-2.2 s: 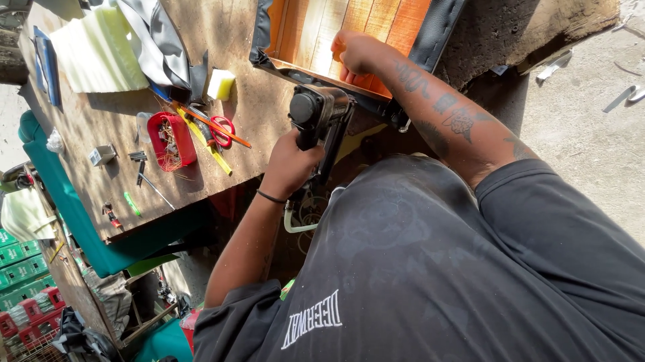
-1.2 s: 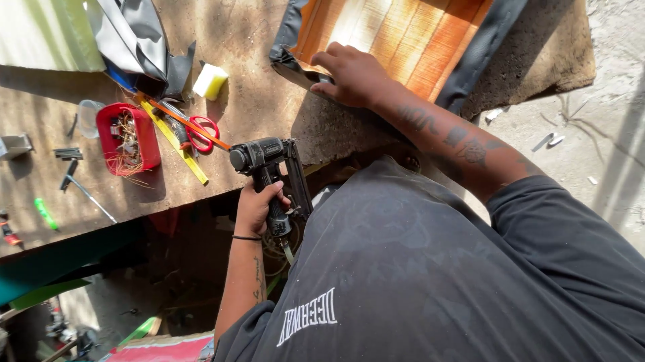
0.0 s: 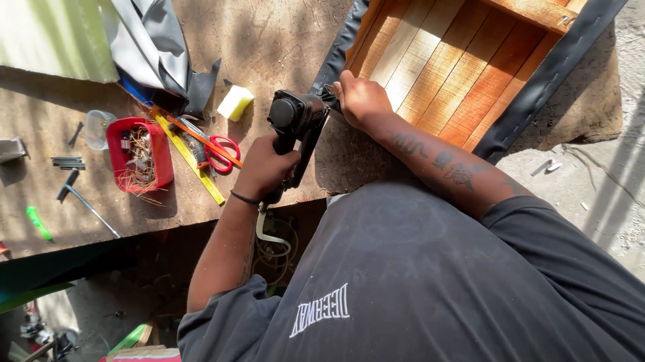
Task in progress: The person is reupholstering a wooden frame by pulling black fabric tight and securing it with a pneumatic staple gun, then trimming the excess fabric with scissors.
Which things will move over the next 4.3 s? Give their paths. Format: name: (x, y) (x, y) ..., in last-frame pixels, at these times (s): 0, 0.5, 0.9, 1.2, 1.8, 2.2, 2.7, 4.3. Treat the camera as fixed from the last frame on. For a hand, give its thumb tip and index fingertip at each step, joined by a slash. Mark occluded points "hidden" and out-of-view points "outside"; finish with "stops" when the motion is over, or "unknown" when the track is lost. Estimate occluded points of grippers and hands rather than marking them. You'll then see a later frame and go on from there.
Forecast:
black pneumatic staple gun: (297, 131) (308, 121) (318, 127) (313, 133) (321, 141) (310, 147) (275, 154) (280, 178)
wooden frame with black upholstery: (459, 65) (465, 58) (455, 67) (454, 67) (449, 71) (450, 70) (450, 61) (544, 63)
left hand: (299, 157)/(295, 162) (304, 151)/(302, 159) (311, 156)/(309, 160) (307, 163)/(301, 167) (314, 170)/(307, 179) (307, 176)/(302, 185) (293, 171)/(274, 148) (415, 156)/(378, 136)
right hand: (336, 84)/(348, 92) (351, 88)/(350, 86) (352, 85)/(353, 85) (356, 76)/(351, 78) (360, 74)/(349, 75) (357, 73)/(350, 74) (380, 92)/(378, 84) outside/(633, 21)

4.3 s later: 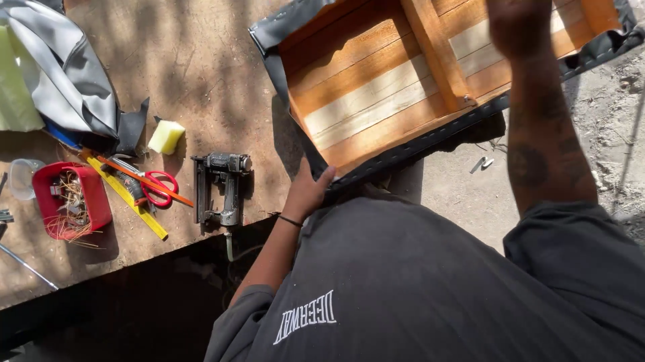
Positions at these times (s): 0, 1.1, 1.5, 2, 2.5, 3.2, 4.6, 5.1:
wooden frame with black upholstery: (423, 75) (361, 127) (361, 111) (355, 100) (359, 113) (365, 117) hidden (361, 139)
left hand: (332, 165)/(305, 151) (326, 158)/(330, 147) (333, 124)/(325, 120) (332, 108)/(324, 106) (321, 149)/(316, 142) (312, 150)/(305, 148) (287, 329)/(291, 329) (287, 346)/(292, 342)
right hand: (445, 14)/(470, 39) (339, 175)/(342, 177) (337, 144)/(367, 151) (341, 119)/(362, 143) (303, 176)/(317, 156) (322, 177)/(331, 143) unknown

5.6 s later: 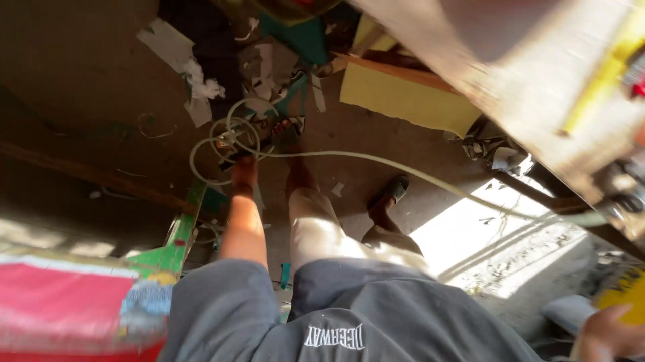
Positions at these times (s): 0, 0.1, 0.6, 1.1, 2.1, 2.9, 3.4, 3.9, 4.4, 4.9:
white stuffing wad: (205, 86) (205, 86) (227, 20) (497, 331) outside outside outside outside outside outside
white stuffing wad: hidden hidden hidden hidden (550, 287) outside outside outside stops
left hand: (255, 152)/(256, 159) (237, 109)/(234, 120) (246, 39)/(242, 42) (453, 356)/(459, 357) (575, 326)/(580, 322) outside outside outside outside outside
right hand: (636, 303)/outside (512, 322)/(507, 303) (447, 296)/(450, 302) (507, 327)/(512, 301) outside outside outside outside outside outside

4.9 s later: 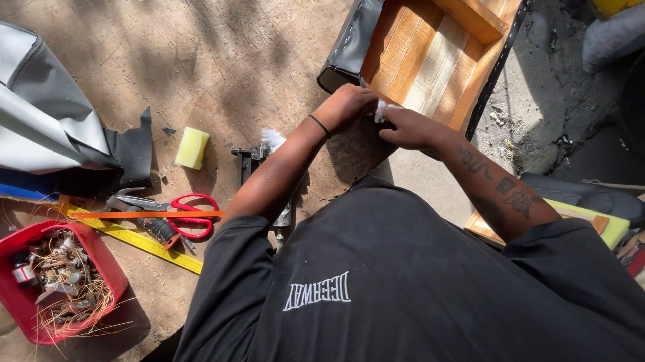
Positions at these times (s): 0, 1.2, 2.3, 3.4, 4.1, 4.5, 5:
wooden frame with black upholstery: (423, 55) (413, 69) (418, 71) (418, 65) (410, 64) stops
left hand: (376, 110)/(372, 110) (377, 108)/(373, 109) (395, 87)/(381, 90) (375, 112)/(365, 110) (364, 115)/(359, 118) (371, 107)/(369, 107) (375, 106)/(367, 104)
right hand: (379, 134)/(379, 125) (377, 102)/(381, 111) (411, 105)/(413, 108) (372, 148)/(376, 116) (356, 148)/(364, 131) (364, 133)/(369, 121) (351, 131)/(357, 120)

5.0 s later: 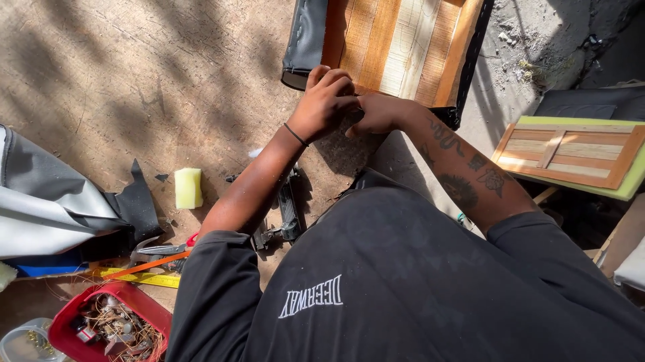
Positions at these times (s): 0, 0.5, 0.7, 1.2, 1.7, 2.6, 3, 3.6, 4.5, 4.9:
wooden frame with black upholstery: (388, 45) (395, 39) (401, 33) (443, 28) (433, 16) (387, 57) (384, 56) (388, 56) (392, 55) (398, 54)
left hand: (362, 104)/(354, 104) (371, 78)/(365, 83) (376, 57)/(376, 59) (427, 10)/(416, 14) (410, 72)/(399, 72) (347, 117)/(343, 114) (346, 121)/(341, 121) (338, 120)/(341, 119) (343, 118)/(353, 103) (357, 101)/(361, 93)
right hand: (343, 136)/(348, 119) (389, 85)/(397, 91) (398, 58)/(406, 68) outside (403, 102)/(392, 73) (356, 142)/(367, 127) (361, 141)/(362, 128) (377, 142)/(362, 114) (386, 139)/(379, 105) (386, 112)/(390, 109)

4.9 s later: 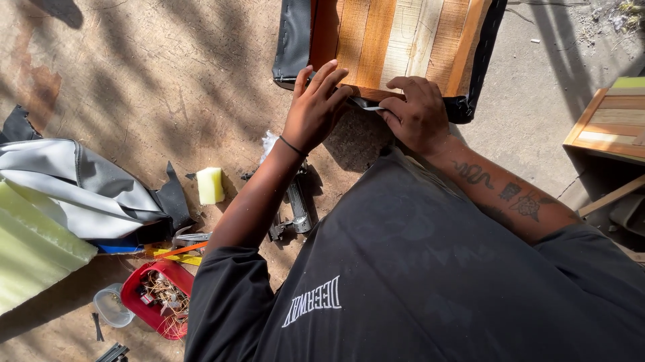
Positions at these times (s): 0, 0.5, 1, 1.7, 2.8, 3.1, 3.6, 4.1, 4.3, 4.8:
black pneumatic staple gun: (294, 204) (294, 204) (294, 204) (294, 204) (278, 198) (282, 154) (296, 110) (315, 112) (322, 117) (341, 123)
wooden frame with black upholstery: (388, 45) (398, 28) (393, 36) (382, 37) (391, 12) (394, 4) (391, 15) (378, 21) (377, 20) (369, 23)
left hand: (346, 100)/(349, 92) (375, 24)/(354, 30) (358, 26)/(348, 39) (299, 56)/(299, 48) (301, 195)/(267, 192) (291, 176)/(292, 182) (293, 128)/(289, 147) (307, 128)/(307, 145) (315, 137)/(313, 152) (336, 144)/(334, 154)
right hand: (381, 108)/(384, 106) (383, 55)/(420, 35) (368, 30)/(408, 42) (340, 69)/(366, 78) (336, 82)/(355, 93) (335, 84)/(353, 94) (335, 84)/(350, 96) (328, 89)/(340, 101) (325, 89)/(337, 100) (322, 90)/(334, 103)

